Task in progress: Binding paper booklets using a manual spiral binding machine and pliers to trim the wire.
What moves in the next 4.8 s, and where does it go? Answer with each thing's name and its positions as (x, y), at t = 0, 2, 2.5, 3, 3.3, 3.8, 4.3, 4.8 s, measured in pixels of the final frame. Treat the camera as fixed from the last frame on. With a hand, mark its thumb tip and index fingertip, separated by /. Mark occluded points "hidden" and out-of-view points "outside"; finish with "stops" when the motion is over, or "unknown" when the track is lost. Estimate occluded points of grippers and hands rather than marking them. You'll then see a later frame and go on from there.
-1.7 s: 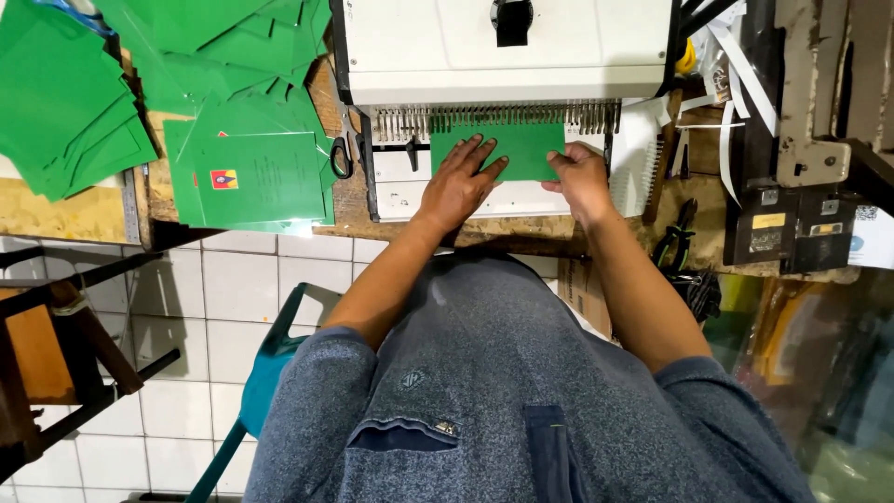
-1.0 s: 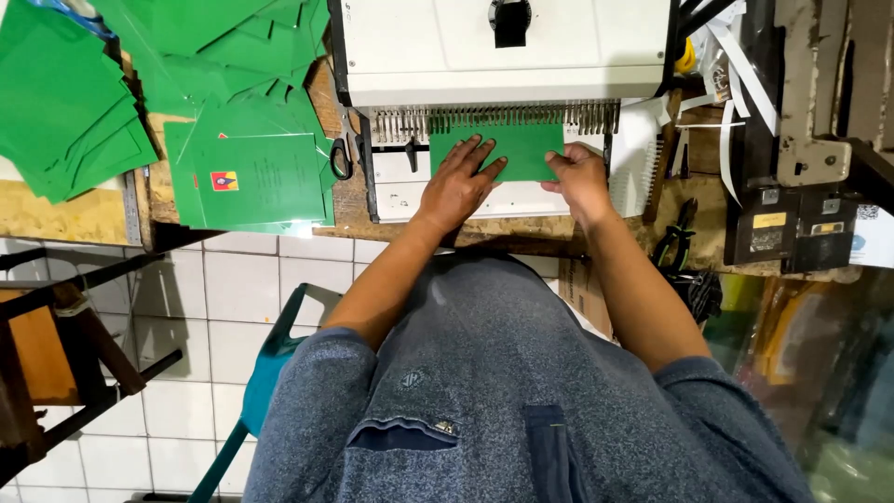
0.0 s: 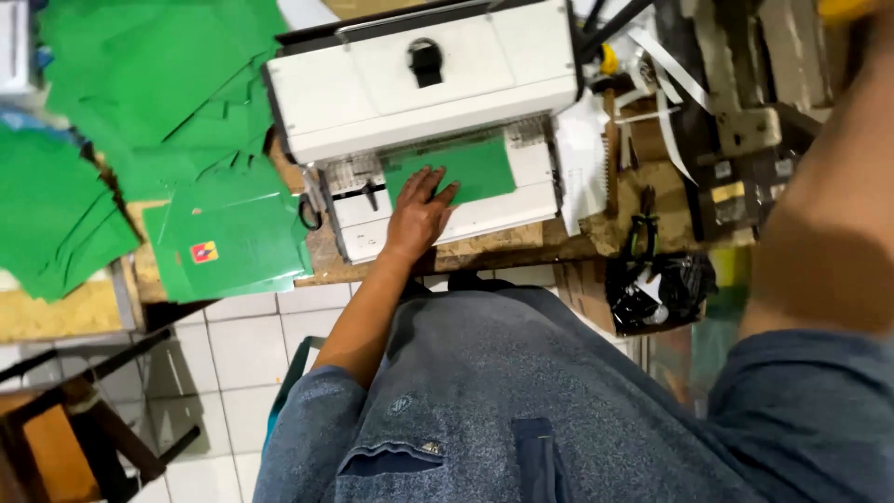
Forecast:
green punched cover sheet: (451, 173) (496, 220) (521, 222) (513, 264) (514, 257) stops
left hand: (453, 207)/(459, 186) (498, 263)/(501, 242) (528, 268)/(532, 241) (460, 269)/(485, 241) (466, 264)/(481, 242) (487, 303)/(496, 283) (478, 318)/(490, 306) (491, 294)/(493, 279)

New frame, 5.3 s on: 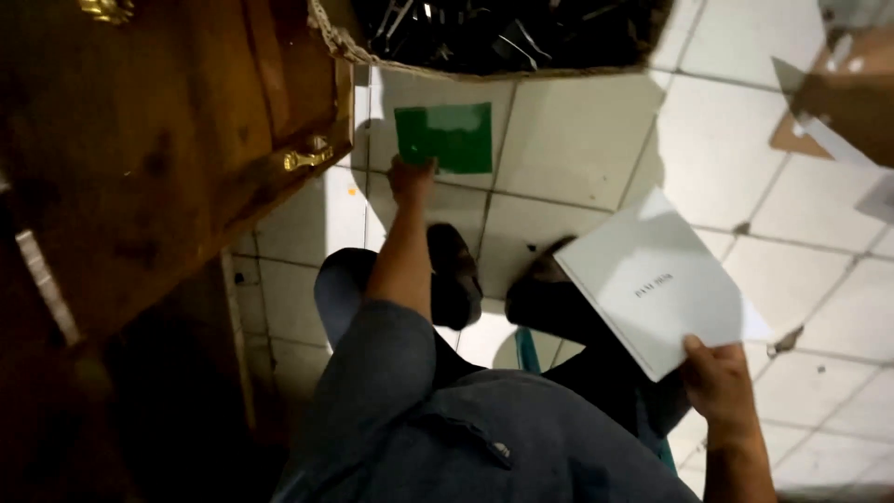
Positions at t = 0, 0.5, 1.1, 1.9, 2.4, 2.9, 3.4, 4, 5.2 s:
green punched cover sheet: (444, 137) (442, 142) (452, 139) (520, 418) hidden outside hidden outside outside
stack of white punched pages: (657, 284) (653, 251) (653, 241) outside hidden hidden hidden hidden hidden
left hand: (435, 158)/(411, 163) (434, 133)/(406, 146) (413, 145)/(400, 149) outside unknown
right hand: (696, 343)/(694, 321) (672, 311)/(684, 271) (677, 298)/(685, 267) outside unknown

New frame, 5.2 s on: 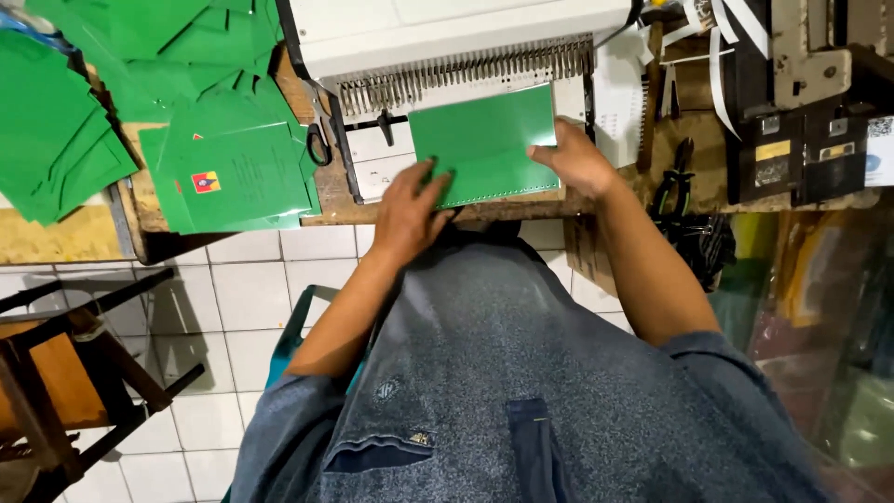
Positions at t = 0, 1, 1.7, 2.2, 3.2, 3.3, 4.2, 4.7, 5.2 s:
white wire binding spine: hidden hidden (464, 225) (450, 211) (453, 211) stops
left hand: (451, 210)/(448, 175) (505, 243)/(503, 216) (450, 238)/(441, 221) (439, 217)/(431, 203) (442, 218)/(434, 204) (443, 217)/(435, 204) (443, 216)/(436, 200) (438, 217)/(432, 202) (438, 209)/(434, 203)
right hand: (530, 151)/(535, 135) (605, 167)/(620, 156) (490, 228)/(487, 211) (479, 209)/(483, 199) (484, 208)/(487, 201) stops

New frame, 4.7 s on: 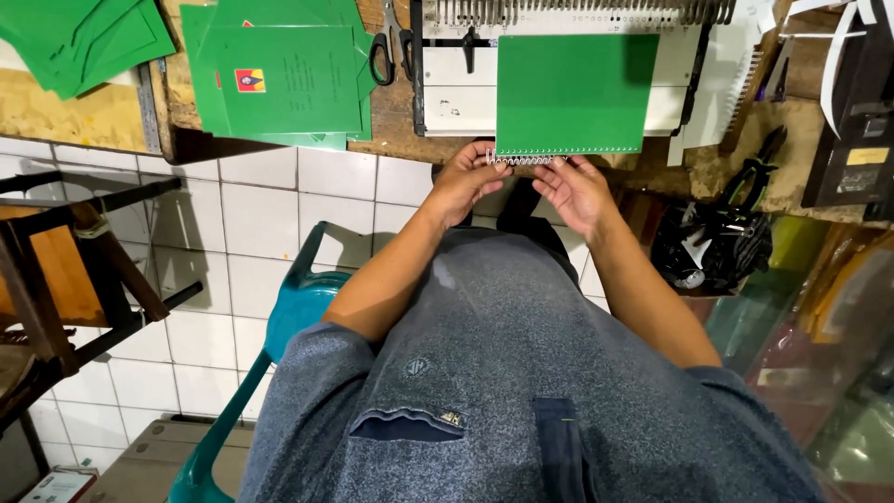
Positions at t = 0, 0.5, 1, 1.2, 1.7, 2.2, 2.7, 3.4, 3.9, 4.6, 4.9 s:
left hand: (503, 165)/(496, 147) (504, 155)/(498, 149) stops

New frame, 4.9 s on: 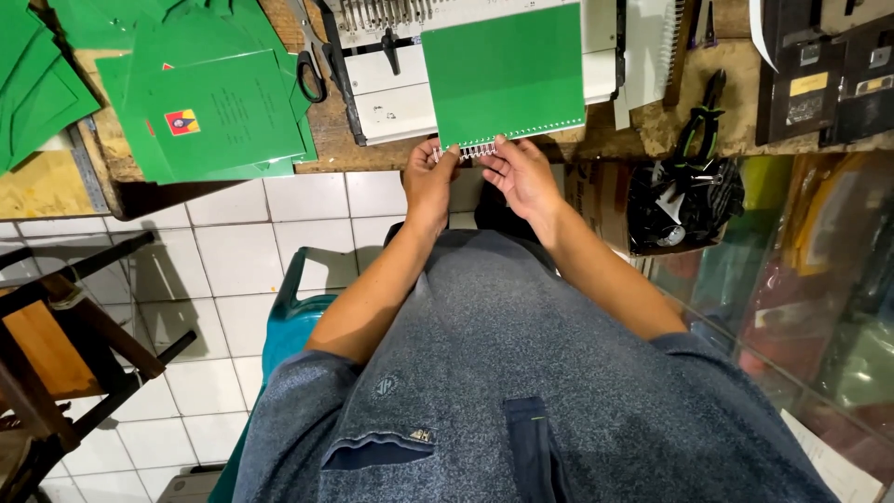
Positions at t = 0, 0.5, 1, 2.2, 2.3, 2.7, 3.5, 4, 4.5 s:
left hand: (454, 149)/(443, 143) (455, 153)/(441, 140) (450, 151)/(442, 137) (466, 150)/(458, 145) (465, 150)/(455, 140) (463, 149)/(453, 144) (471, 141)/(457, 141) (447, 127)/(447, 141) (454, 136)/(443, 133)
right hand: (499, 135)/(501, 142) (500, 140)/(501, 140) (502, 142)/(502, 140) (493, 143)/(494, 139) (492, 143)/(494, 139) (495, 145)/(496, 140) (508, 131)/(507, 139) (506, 118)/(511, 132) (515, 137)/(515, 146)

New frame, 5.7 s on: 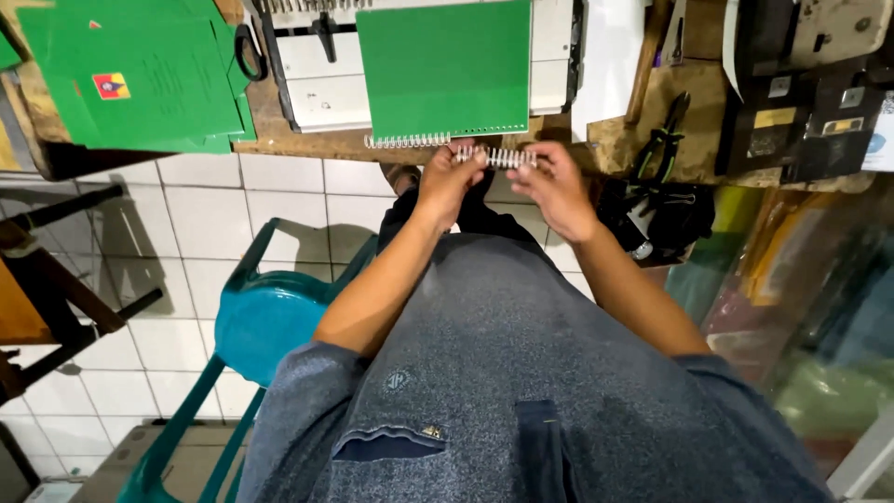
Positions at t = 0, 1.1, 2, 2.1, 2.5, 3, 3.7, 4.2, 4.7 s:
white wire binding spine: (496, 156) (497, 139) (501, 137) (501, 137) (500, 138) (503, 136) stops
left hand: (482, 156)/(471, 143) (474, 126)/(470, 139) (479, 128)/(470, 133) (478, 128)/(470, 134) (485, 130)/(482, 138) (478, 138)/(474, 145) (471, 137)/(464, 148) (481, 133)/(471, 145) (477, 140)/(472, 139)
right hand: (524, 163)/(530, 145) (524, 138)/(532, 124) (519, 131)/(531, 116) (518, 131)/(528, 113) (519, 132)/(523, 125) (527, 137)/(523, 123) (522, 131)/(526, 128) (505, 134)/(513, 128) (515, 129)/(523, 124)

